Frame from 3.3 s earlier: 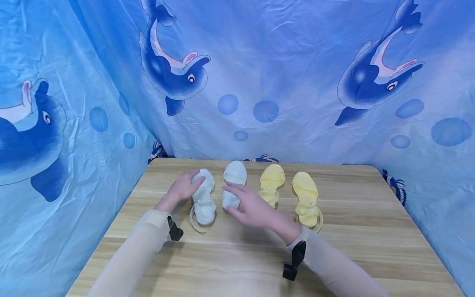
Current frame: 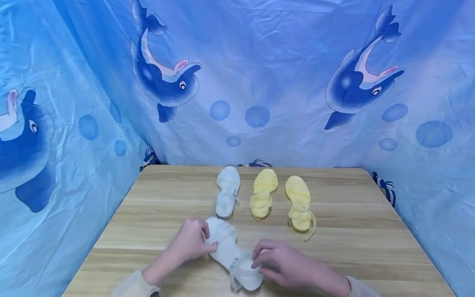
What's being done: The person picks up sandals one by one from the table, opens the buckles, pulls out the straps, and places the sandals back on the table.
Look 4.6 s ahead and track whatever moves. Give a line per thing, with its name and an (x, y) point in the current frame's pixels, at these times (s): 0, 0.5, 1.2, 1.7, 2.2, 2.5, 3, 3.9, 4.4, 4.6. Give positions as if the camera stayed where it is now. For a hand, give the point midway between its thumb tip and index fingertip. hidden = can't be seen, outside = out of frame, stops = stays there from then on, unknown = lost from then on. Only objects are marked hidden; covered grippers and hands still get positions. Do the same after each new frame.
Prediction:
left hand: (207, 244) (214, 249) (235, 273) (237, 272) (237, 269) (239, 271) (235, 270) stops
right hand: (253, 274) (243, 263) (235, 267) (237, 265) stops

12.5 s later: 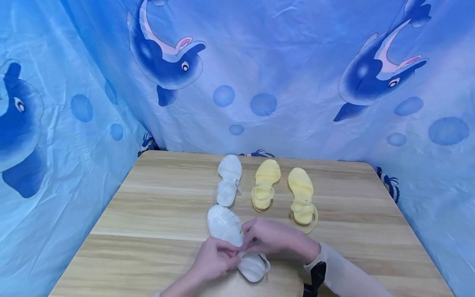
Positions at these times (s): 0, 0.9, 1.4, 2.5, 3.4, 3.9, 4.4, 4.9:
left hand: (237, 259) (237, 260) (237, 259) (239, 261) (225, 238) (239, 251) (241, 254) (238, 255)
right hand: (238, 256) (236, 256) (240, 254) (239, 251) (232, 243) (241, 254) (245, 251) (240, 252)

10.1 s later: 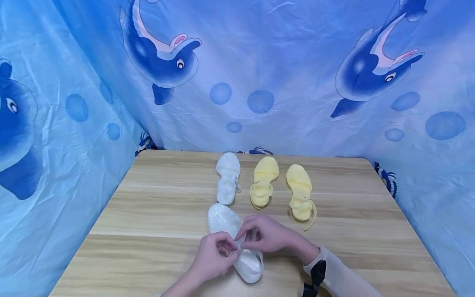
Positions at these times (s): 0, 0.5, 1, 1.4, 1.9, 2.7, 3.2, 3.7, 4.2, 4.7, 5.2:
right hand: (235, 248) (236, 250) (236, 251) (236, 250) (237, 252) (238, 251) (239, 250) (240, 252) (234, 256) (237, 254) (238, 258)

